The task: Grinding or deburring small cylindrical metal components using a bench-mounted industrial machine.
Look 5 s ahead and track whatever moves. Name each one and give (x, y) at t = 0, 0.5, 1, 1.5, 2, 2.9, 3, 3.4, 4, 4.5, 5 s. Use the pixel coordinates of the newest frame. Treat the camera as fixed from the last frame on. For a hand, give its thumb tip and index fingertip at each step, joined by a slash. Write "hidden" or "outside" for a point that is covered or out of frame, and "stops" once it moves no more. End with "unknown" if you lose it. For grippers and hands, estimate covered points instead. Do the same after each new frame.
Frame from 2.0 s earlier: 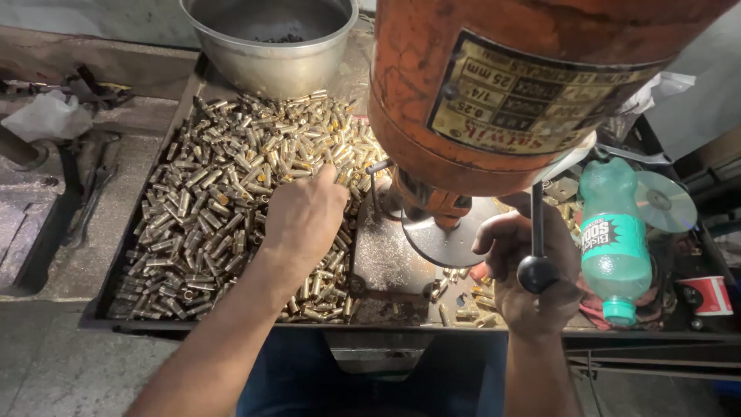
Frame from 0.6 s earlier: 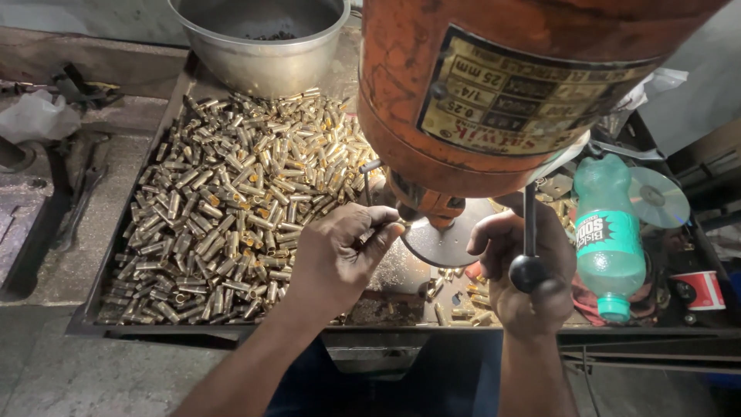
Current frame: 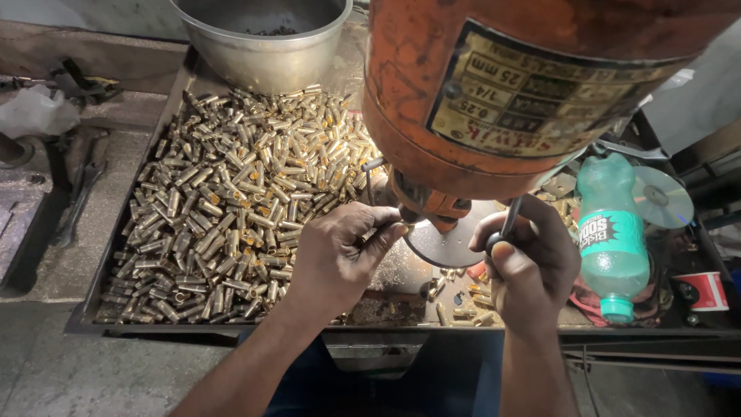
feed lever with black ball knob: (500, 243) (541, 269) (540, 269) (540, 269) (509, 256) (540, 270) (541, 268) (539, 267) (538, 269) (528, 269) (502, 250)
small brass cylinder: hidden hidden hidden hidden hidden hidden hidden hidden (365, 216) (400, 222) (401, 224)
left hand: (402, 232)/(395, 215) (288, 166)/(296, 177) (309, 234)/(308, 238) (386, 227)/(387, 211) (399, 231)/(393, 215) (378, 222)/(381, 204) (323, 187)/(321, 186) (319, 235)/(317, 225) (366, 226)/(360, 216) (398, 230)/(393, 213) (398, 232)/(393, 215)
right hand: (506, 246)/(512, 196) (595, 301)/(513, 187) (593, 300)/(512, 189) (594, 300)/(508, 190) (526, 264)/(511, 198) (597, 302)/(515, 183) (597, 302)/(516, 180) (589, 299)/(510, 182) (590, 301)/(510, 185) (554, 267)/(510, 187) (515, 252)/(512, 195)

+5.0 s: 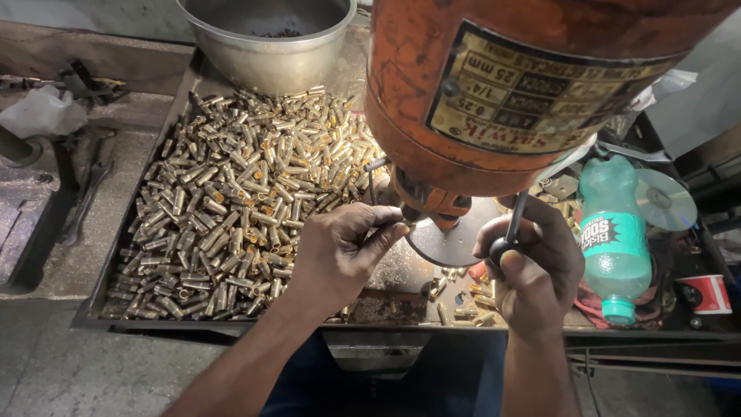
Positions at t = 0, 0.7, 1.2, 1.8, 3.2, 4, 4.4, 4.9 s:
feed lever with black ball knob: (505, 250) (538, 268) (539, 269) (543, 270) (538, 272) (503, 251) (533, 266) (523, 252)
small brass cylinder: hidden hidden hidden hidden (402, 223) (401, 226) (304, 79) hidden
left hand: (401, 232)/(396, 215) (319, 199)/(323, 207) (320, 256)/(327, 259) (346, 237)/(342, 230) (400, 234)/(394, 216) (398, 233)/(395, 213) (341, 79)/(331, 68) (309, 10)/(290, 30)
right hand: (517, 252)/(514, 196) (591, 295)/(511, 187) (590, 296)/(507, 190) (597, 304)/(503, 195) (588, 298)/(500, 198) (511, 251)/(504, 200) (574, 279)/(503, 197) (564, 261)/(498, 194)

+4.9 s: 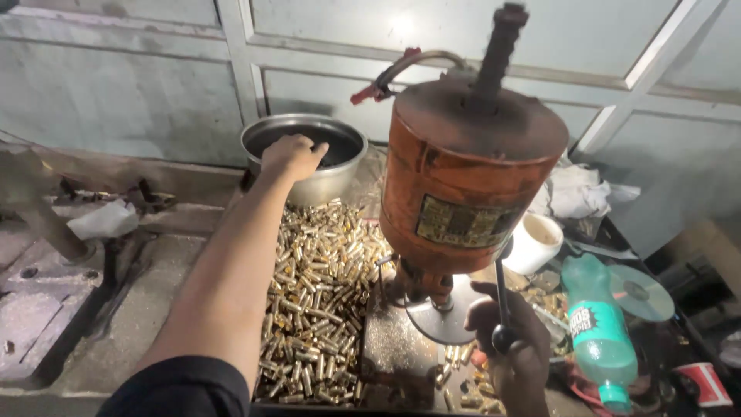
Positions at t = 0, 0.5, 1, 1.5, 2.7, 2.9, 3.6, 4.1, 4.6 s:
feed lever with black ball knob: (505, 336) (540, 349) (563, 356) (542, 358) (509, 331) (508, 330) (539, 353) (533, 356) (533, 358)
left hand: (326, 146)/(311, 158) (331, 250)/(326, 225) (348, 299)/(349, 280) (371, 308)/(366, 299) (417, 320)/(411, 307) (417, 320)/(411, 307) (406, 320)/(408, 304) (355, 313)/(353, 303) (338, 330)/(339, 329)
right hand: (530, 343)/(482, 285) (575, 363)/(508, 286) (608, 376)/(556, 348) (570, 383)/(538, 347) (521, 351)/(510, 334) (516, 347)/(508, 333) (611, 405)/(539, 298) (586, 372)/(496, 276) (568, 358)/(501, 291)

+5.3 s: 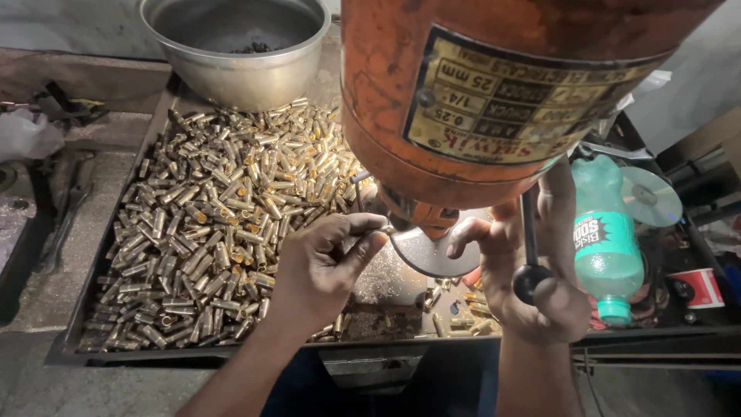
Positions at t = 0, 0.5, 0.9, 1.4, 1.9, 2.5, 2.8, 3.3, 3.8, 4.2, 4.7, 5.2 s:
feed lever with black ball knob: (533, 281) (499, 259) (492, 249) (539, 278) (533, 279) (533, 280) (534, 281) (521, 277) (494, 257) (530, 281) stops
small brass cylinder: hidden hidden hidden hidden hidden (375, 228) (389, 232) (392, 233) (392, 236) (392, 234) hidden hidden
left hand: (381, 240)/(379, 222) (390, 245)/(384, 228) (389, 246)/(383, 229) (314, 206)/(317, 205) (303, 239)/(300, 238) (375, 236)/(378, 217) (389, 240)/(386, 219) (389, 244)/(383, 227) (388, 244)/(383, 227) (387, 245)/(385, 225) (310, 219)/(309, 216) (279, 255)/(282, 250)
right hand: (547, 283)/(543, 140) (491, 262)/(541, 143) (480, 252)/(543, 138) (598, 308)/(556, 137) (574, 300)/(547, 135) (572, 302)/(547, 133) (580, 301)/(547, 135) (517, 283)/(540, 137) (483, 263)/(540, 149) (566, 293)/(538, 143) (560, 288)/(531, 144) (554, 292)/(536, 144)

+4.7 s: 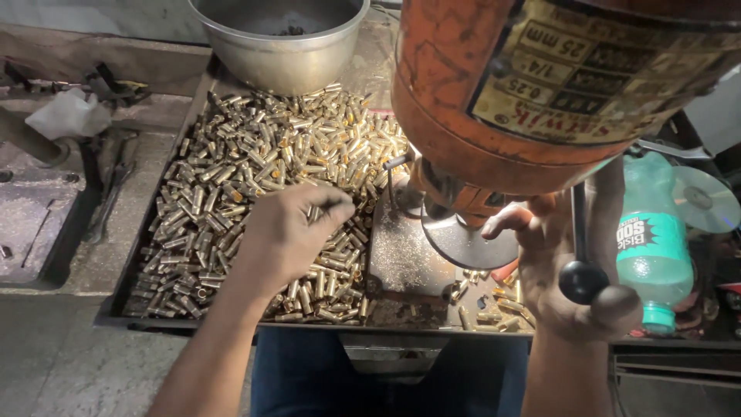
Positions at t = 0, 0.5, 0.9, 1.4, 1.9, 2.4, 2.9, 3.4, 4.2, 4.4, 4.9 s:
feed lever with black ball knob: (582, 279) (583, 284) (585, 284) (583, 284) (540, 258) (583, 285) (583, 277) (584, 283) (544, 261) (541, 259) (580, 284)
small brass cylinder: hidden hidden (365, 229) (427, 225) (427, 228) (427, 227) hidden hidden hidden hidden hidden
small brass cylinder: hidden hidden hidden hidden hidden hidden hidden (397, 232) (431, 229) (431, 230) (423, 224)
left hand: (346, 207)/(345, 203) (311, 240)/(314, 236) (350, 231)/(352, 226) (420, 237)/(419, 219) (421, 236)/(417, 217) (417, 237)/(419, 219) (367, 255)/(365, 241) (395, 235)/(396, 221) (424, 235)/(417, 219) (423, 236)/(418, 219) (418, 235)/(421, 216)
right hand: (630, 295)/(592, 137) (625, 299)/(600, 137) (636, 301)/(600, 136) (612, 291)/(606, 136) (527, 256)/(594, 148) (614, 293)/(589, 157) (623, 291)/(602, 141) (625, 292)/(603, 138) (531, 257)/(598, 139) (536, 259)/(596, 141) (632, 300)/(596, 146)

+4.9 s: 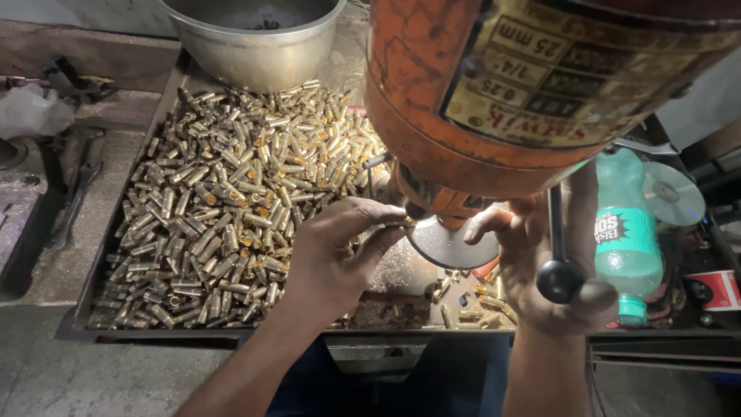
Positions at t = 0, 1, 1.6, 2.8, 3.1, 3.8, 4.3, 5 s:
feed lever with black ball knob: (559, 279) (560, 274) (560, 275) (560, 279) (558, 273) (558, 274) (560, 279) (525, 262)
small brass cylinder: hidden hidden hidden hidden hidden hidden (381, 228) (409, 223)
left hand: (399, 233)/(401, 214) (315, 255)/(317, 255) (401, 226)/(398, 210) (396, 230)/(394, 210) (310, 205)/(318, 205) (318, 271)/(321, 268) (385, 237)/(376, 225) (403, 233)/(399, 213)
right hand: (609, 295)/(573, 141) (607, 288)/(572, 122) (611, 288)/(569, 132) (613, 290)/(570, 125) (605, 285)/(575, 120) (603, 280)/(568, 125) (613, 287)/(572, 128) (519, 258)/(560, 128)

